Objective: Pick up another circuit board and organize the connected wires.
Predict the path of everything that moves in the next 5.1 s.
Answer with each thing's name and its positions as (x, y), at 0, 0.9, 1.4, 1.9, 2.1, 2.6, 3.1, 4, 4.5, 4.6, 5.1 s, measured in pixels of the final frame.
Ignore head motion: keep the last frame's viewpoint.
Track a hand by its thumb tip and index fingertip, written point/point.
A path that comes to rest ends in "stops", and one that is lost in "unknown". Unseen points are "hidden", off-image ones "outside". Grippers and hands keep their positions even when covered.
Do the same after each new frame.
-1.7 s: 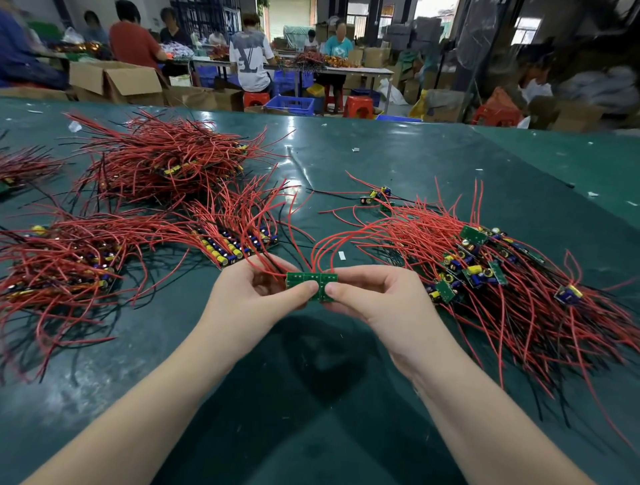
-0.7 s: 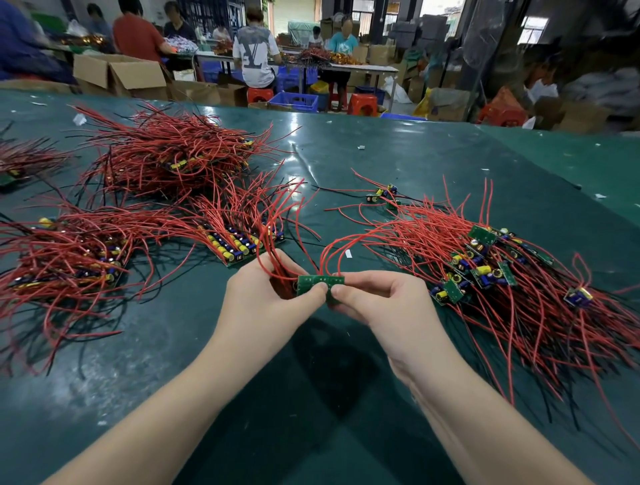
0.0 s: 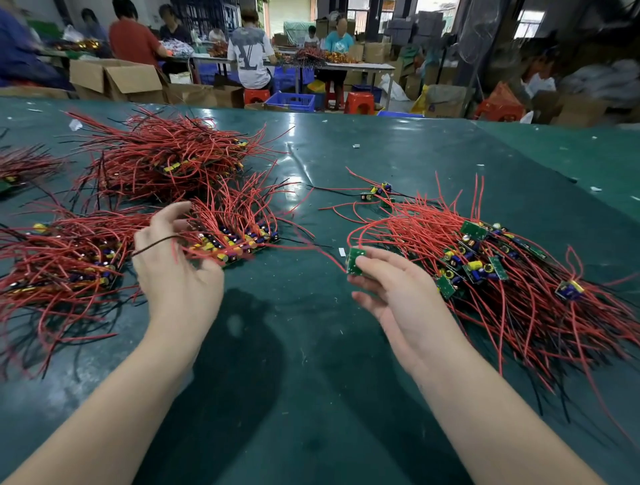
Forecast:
small green circuit board with red and black wires (first): (355, 261) (324, 282) (316, 288) (318, 285) (312, 288) (302, 283) (307, 282) (305, 272) (296, 269) (288, 269) (281, 279)
left hand: (196, 252)/(192, 211) (314, 274)/(321, 270) (308, 280)/(319, 272) (302, 273)/(312, 273) (307, 278)/(319, 273) (304, 268)/(320, 277) (309, 274)/(311, 275) (316, 284)/(315, 268) (314, 280)/(308, 266) (304, 275)/(305, 263) (313, 275)/(320, 276)
right hand: (354, 261)/(352, 251) (328, 285)/(318, 274) (319, 273)/(318, 266) (329, 270)/(327, 262) (322, 273)/(321, 263) (319, 272)/(320, 261) (322, 265)/(326, 260) (318, 268)/(318, 262) (335, 257)/(341, 248) (337, 257)/(343, 249) (335, 260)/(335, 247)

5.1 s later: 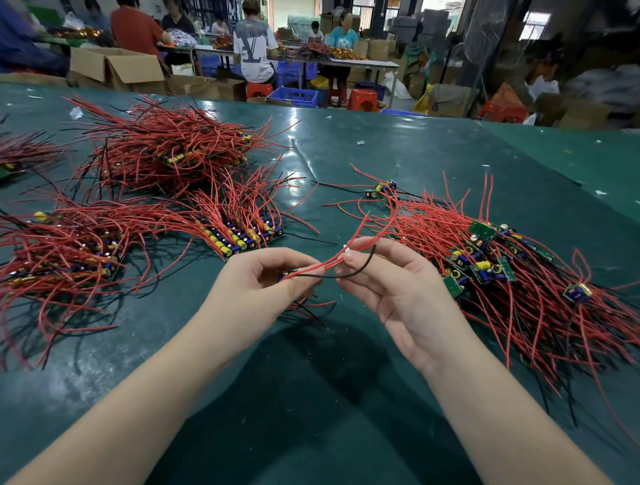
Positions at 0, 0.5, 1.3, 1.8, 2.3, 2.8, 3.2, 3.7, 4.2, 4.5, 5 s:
small green circuit board with red and black wires (first): (290, 276) (287, 277) (301, 285) (301, 286) (295, 279) (303, 292) (302, 291) (305, 291) (303, 289) (306, 288) (315, 281)
left hand: (323, 273)/(329, 274) (315, 268)/(321, 270) (311, 275)/(321, 282) (313, 278)/(321, 282) (308, 270)/(316, 276) (323, 283)/(321, 288) (314, 279)/(319, 286) (318, 281)/(325, 287) (321, 284)/(325, 290) (321, 281)/(325, 283) (329, 281)/(335, 282)
right hand: (346, 259)/(347, 245) (380, 238)/(380, 231) (402, 231)/(394, 224) (401, 237)/(400, 228) (403, 228)/(396, 226) (398, 225)/(404, 227) (399, 228)/(398, 226) (381, 247)/(369, 237) (360, 260)/(359, 255) (358, 261)/(352, 256) (348, 273)/(341, 260)

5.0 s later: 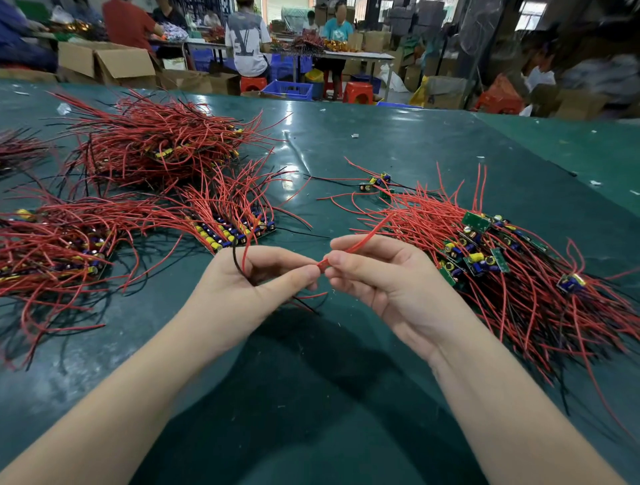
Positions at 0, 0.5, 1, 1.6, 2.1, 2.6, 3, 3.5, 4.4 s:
small green circuit board with red and black wires (first): (303, 274) (303, 277) (313, 279) (312, 276) (310, 268) (312, 262) (316, 256) (336, 238) (332, 244)
left hand: (318, 274)/(324, 275) (314, 280)/(324, 280) (319, 296)/(332, 267) (325, 295)/(329, 272) (325, 280)/(328, 254) (302, 259)/(312, 247) (299, 253)/(301, 248) (322, 235)/(324, 233) (278, 224)/(285, 213)
right hand: (336, 265)/(329, 252) (345, 255)/(337, 240) (372, 230)/(365, 217) (365, 250)/(373, 234) (322, 270)/(315, 263) (319, 265)/(318, 250) (320, 260)/(324, 250) (349, 243)/(344, 230) (345, 247)/(335, 239)

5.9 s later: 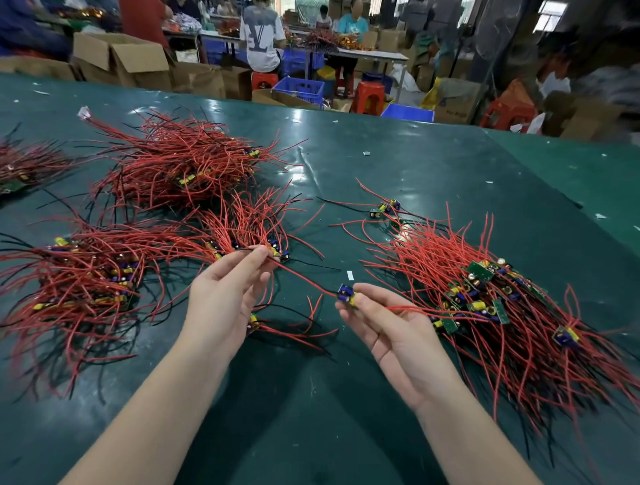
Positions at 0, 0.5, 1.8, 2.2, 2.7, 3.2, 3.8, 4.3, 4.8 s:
small green circuit board with red and black wires (first): (346, 295) (348, 295) (344, 299) (342, 295) (343, 295) (341, 294) (364, 287) (355, 293) (364, 292)
left hand: (263, 249)/(264, 249) (261, 249)/(259, 252) (257, 247)/(251, 263) (313, 270)/(328, 275) (331, 301)/(331, 290) (320, 288)/(327, 283) (268, 246)/(287, 243) (262, 253)/(276, 245) (264, 250)/(281, 254)
right hand: (355, 303)/(349, 291) (360, 301)/(356, 287) (353, 307)/(351, 296) (354, 303)/(351, 292) (355, 302)/(349, 293) (351, 303)/(347, 289) (375, 293)/(370, 285) (364, 301)/(359, 291) (372, 295)/(370, 283)

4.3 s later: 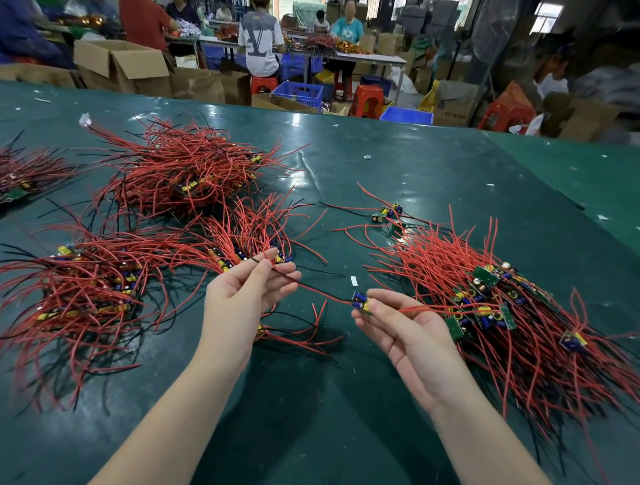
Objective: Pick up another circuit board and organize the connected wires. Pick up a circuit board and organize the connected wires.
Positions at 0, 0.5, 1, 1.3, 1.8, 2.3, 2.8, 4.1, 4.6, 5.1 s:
small green circuit board with red and black wires (first): (361, 301) (369, 299) (395, 272) (448, 237) (517, 266) (555, 212) (499, 273) (493, 276) stops
small green circuit board with red and black wires (second): (260, 332) (260, 332) hidden hidden hidden hidden hidden (300, 301) (322, 300) (344, 307)
small green circuit board with red and black wires (third): hidden hidden hidden hidden hidden hidden hidden (291, 308) (311, 306) (332, 305)
left hand: (266, 260)/(280, 252) (268, 257)/(286, 261) (288, 273)/(288, 280) (280, 259)/(297, 279) (266, 255)/(292, 279) (275, 265)/(296, 286) (273, 268)/(292, 287) (280, 276)/(286, 268) (298, 287)/(296, 280) (330, 310)/(325, 300)
right hand: (370, 308)/(364, 297) (377, 301)/(375, 289) (403, 273)/(410, 262) (455, 233)/(461, 213) (501, 267)/(501, 243) (536, 213)/(549, 181) (506, 275)/(501, 260) (354, 306)/(355, 332) (324, 316)/(324, 309) (339, 319)/(344, 305)

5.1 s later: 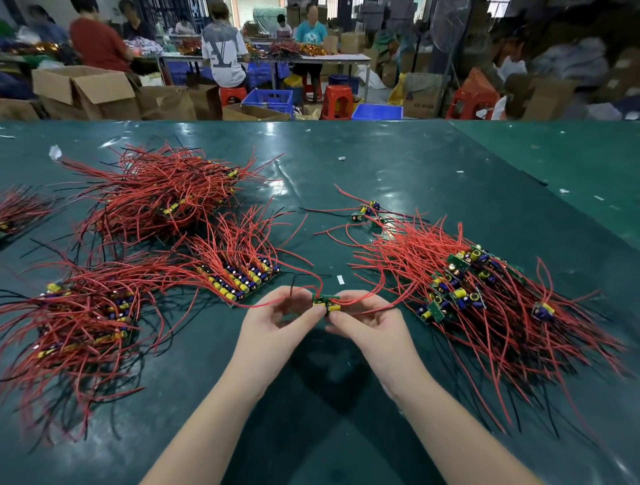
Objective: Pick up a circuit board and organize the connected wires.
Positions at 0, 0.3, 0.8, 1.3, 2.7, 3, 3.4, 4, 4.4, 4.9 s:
small green circuit board with red and black wires (second): (331, 305) (331, 308) (329, 320) (329, 324) (333, 321) (328, 326) (328, 323) (328, 306) (328, 307) (331, 311)
small green circuit board with red and black wires (third): (320, 304) (319, 306) (319, 320) (315, 326) (219, 312) stops
left hand: (320, 309)/(313, 301) (324, 314)/(318, 308) (320, 321)/(325, 318) (315, 320)/(319, 319) (321, 317)/(333, 298) (320, 314)/(329, 307) (324, 314)/(323, 307) (305, 297)/(305, 301) (314, 297)/(309, 294) (323, 307)/(324, 302)
right hand: (329, 316)/(332, 303) (329, 318)/(331, 304) (332, 323)/(323, 315) (332, 324)/(326, 322) (334, 309)/(318, 308) (326, 314)/(327, 309) (329, 318)/(325, 315) (341, 305)/(340, 308) (343, 303)/(341, 304) (339, 310)/(341, 306)

